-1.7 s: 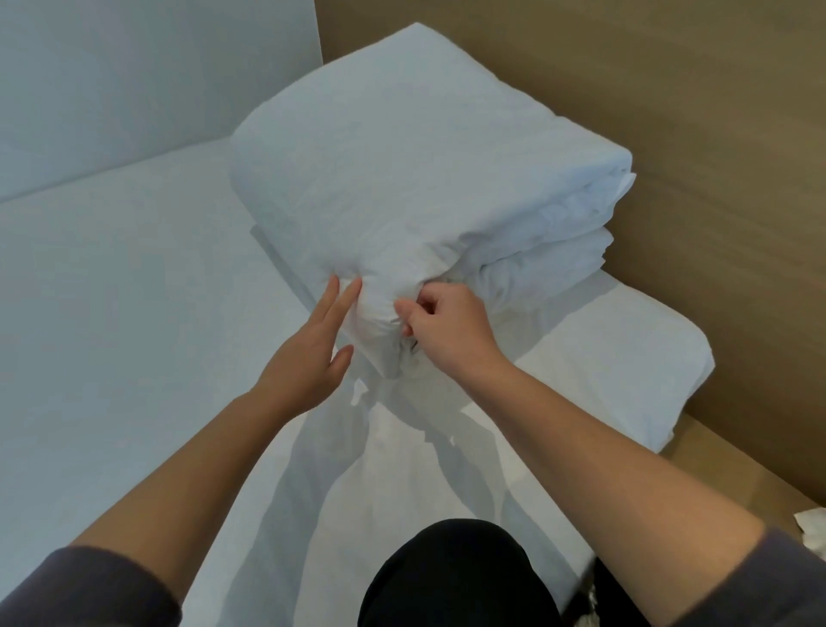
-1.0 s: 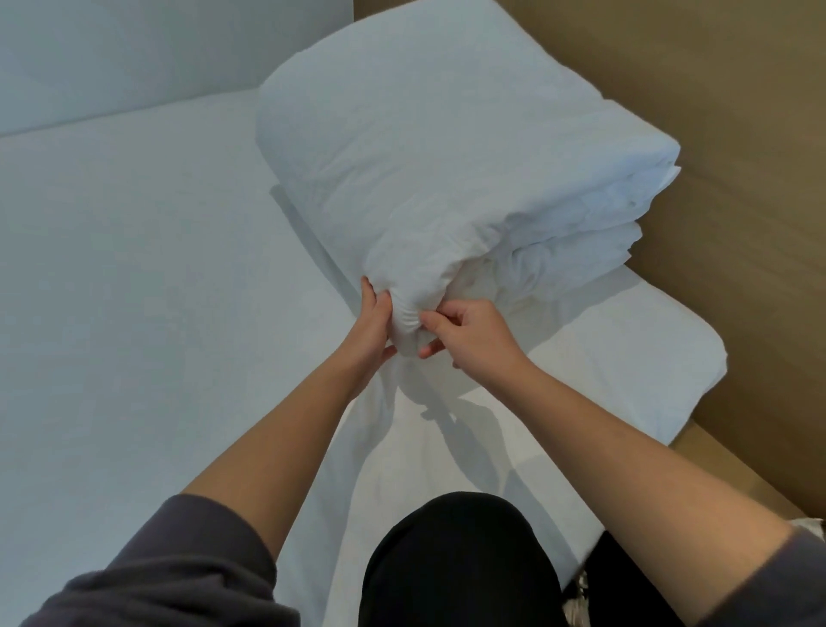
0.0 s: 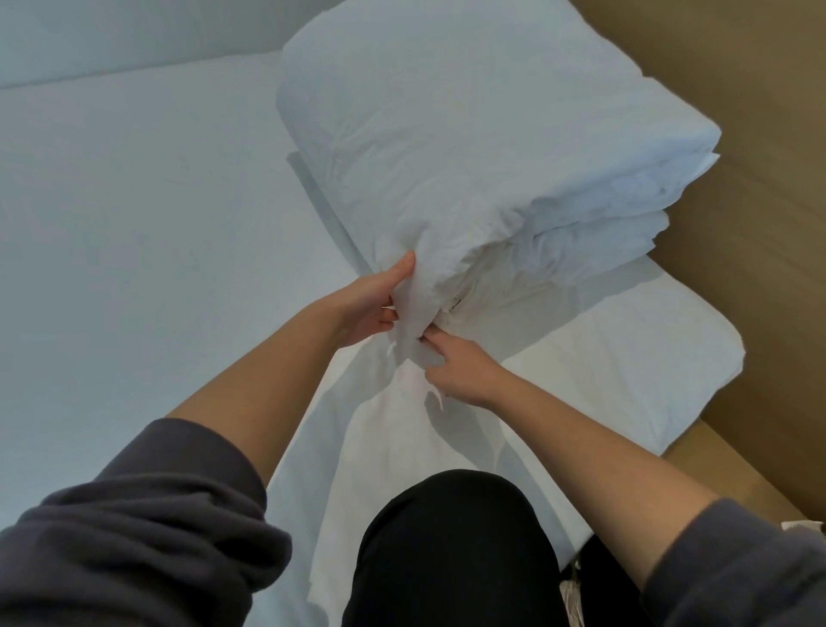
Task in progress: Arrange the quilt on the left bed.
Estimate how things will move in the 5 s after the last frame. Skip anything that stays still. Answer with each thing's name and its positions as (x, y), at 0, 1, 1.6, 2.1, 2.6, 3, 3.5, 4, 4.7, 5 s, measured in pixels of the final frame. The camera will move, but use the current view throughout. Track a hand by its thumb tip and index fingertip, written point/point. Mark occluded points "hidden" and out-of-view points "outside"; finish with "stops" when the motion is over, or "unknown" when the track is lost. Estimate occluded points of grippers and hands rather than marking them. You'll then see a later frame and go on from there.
folded white quilt: (488, 149) (494, 146) (494, 137) (493, 128) (503, 125) (499, 129) (465, 122) (440, 97) (438, 94) (439, 104)
left hand: (417, 256)/(420, 280) (414, 256)/(409, 264) (403, 239)/(369, 222) (396, 223)/(392, 221) (355, 154)/(332, 166) (339, 135)/(319, 137) (317, 101)/(298, 103) (277, 88)/(289, 87) (285, 65)/(284, 88) (307, 98)/(294, 97)
right hand: (434, 371)/(412, 320) (444, 365)/(417, 332) (491, 252)/(467, 213) (467, 252)/(441, 219) (423, 135)/(418, 86) (395, 120)/(388, 89) (393, 69)/(388, 39) (325, 43)/(323, 11) (321, 50)/(306, 24) (325, 82)/(309, 59)

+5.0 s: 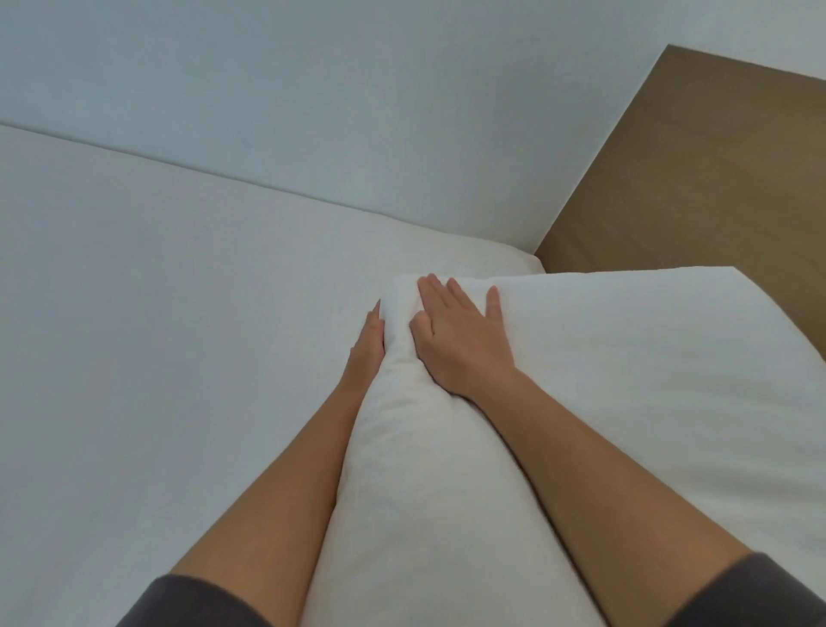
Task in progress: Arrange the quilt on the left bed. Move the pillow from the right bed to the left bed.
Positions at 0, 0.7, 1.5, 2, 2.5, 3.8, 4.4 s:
folded white quilt: (574, 446) (601, 542) (641, 481) (657, 507) outside hidden hidden
left hand: (397, 312)/(388, 298) (371, 375)/(375, 357) (676, 344)/(626, 296) (658, 424)/(622, 354) outside/(719, 567) unknown
right hand: (423, 311)/(424, 274) (392, 361)/(406, 309) (691, 351)/(685, 314) (678, 413)/(679, 365) outside unknown

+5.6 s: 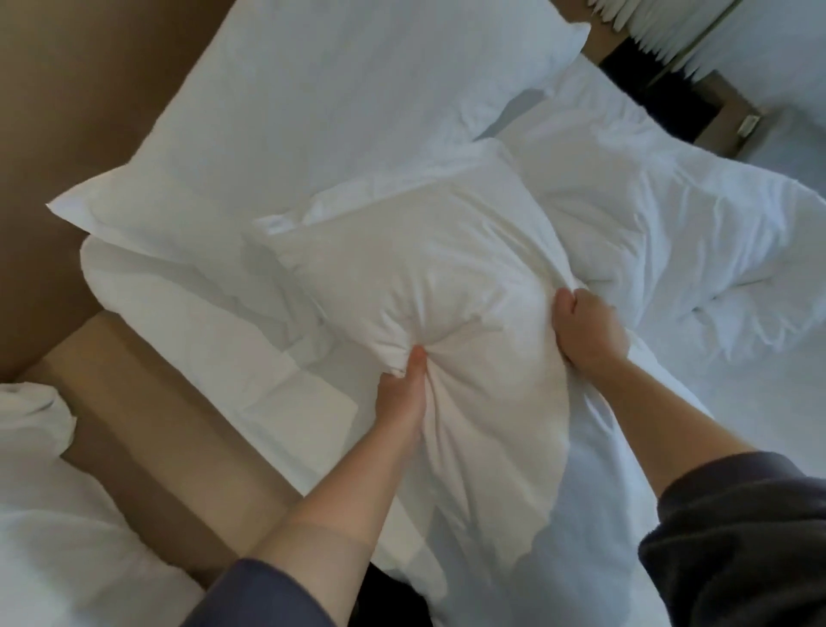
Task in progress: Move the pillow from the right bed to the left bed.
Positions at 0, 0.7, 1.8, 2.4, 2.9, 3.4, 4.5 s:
white pillow: (497, 368) (19, 509) hidden outside outside outside outside
left hand: (421, 336)/(412, 368) outside unknown
right hand: (567, 292)/(568, 321) outside/(37, 334) unknown

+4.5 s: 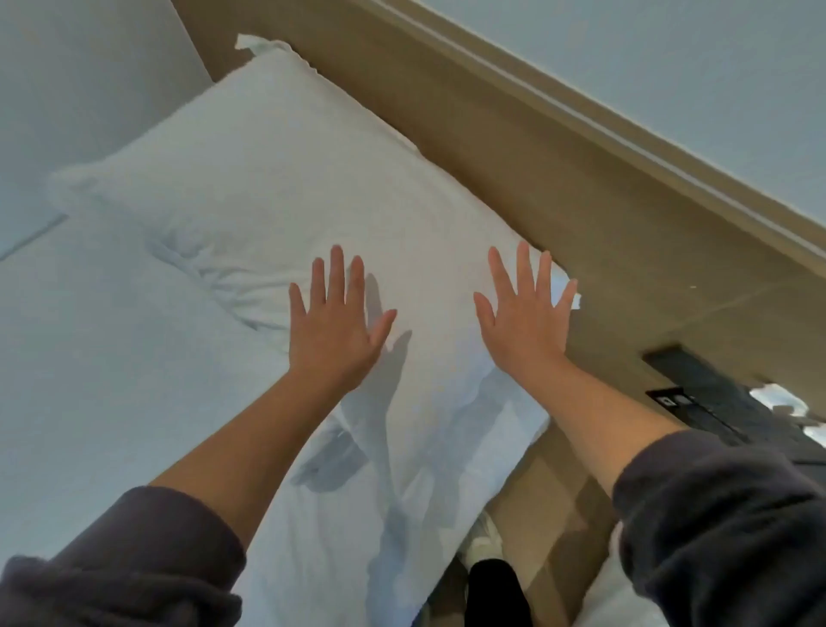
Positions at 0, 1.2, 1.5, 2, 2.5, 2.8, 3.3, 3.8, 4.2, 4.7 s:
white pillow: outside outside outside outside outside outside outside (321, 106) (387, 212) (366, 140)
left hand: (389, 303)/(353, 254) outside outside outside outside outside outside (157, 71)/(38, 166) (306, 224)/(219, 278) (196, 125)/(192, 187)
right hand: (482, 292)/(500, 247) outside outside outside outside outside unknown

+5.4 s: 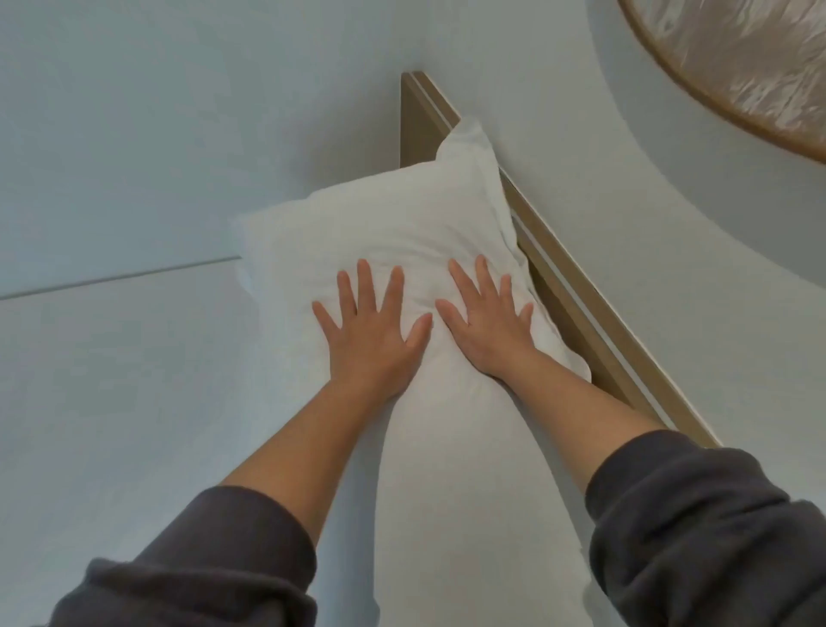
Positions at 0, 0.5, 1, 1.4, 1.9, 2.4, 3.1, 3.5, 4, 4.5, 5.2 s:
white pillow: (426, 368) (418, 372) (423, 385) (415, 416) outside stops
left hand: (425, 311)/(393, 263) (428, 333)/(403, 294) (412, 326)/(398, 287) (411, 384)/(412, 335) (435, 616)/(447, 524) outside unknown
right hand: (440, 299)/(452, 260) (436, 325)/(444, 293) (438, 328)/(449, 294) (444, 399)/(472, 357) outside outside unknown

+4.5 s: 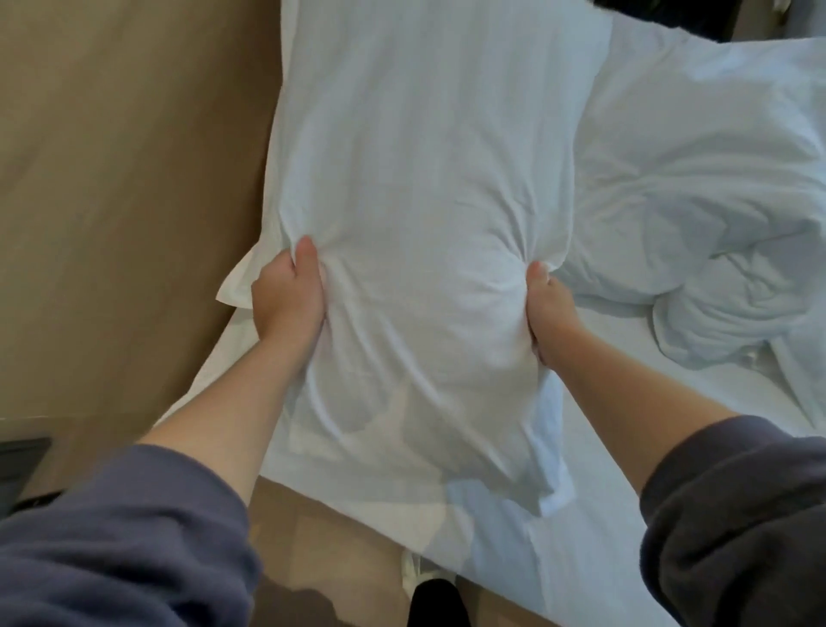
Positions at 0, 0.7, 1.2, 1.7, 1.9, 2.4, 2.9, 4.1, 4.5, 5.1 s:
white striped pillow: (419, 213) outside outside hidden hidden outside outside hidden hidden hidden
white pillow: hidden (394, 248) (394, 248) (394, 248) (394, 248) (394, 248) (394, 248) (394, 248) (394, 249) (458, 261)
left hand: (298, 236)/(314, 266) outside unknown
right hand: (542, 263)/(525, 276) outside unknown

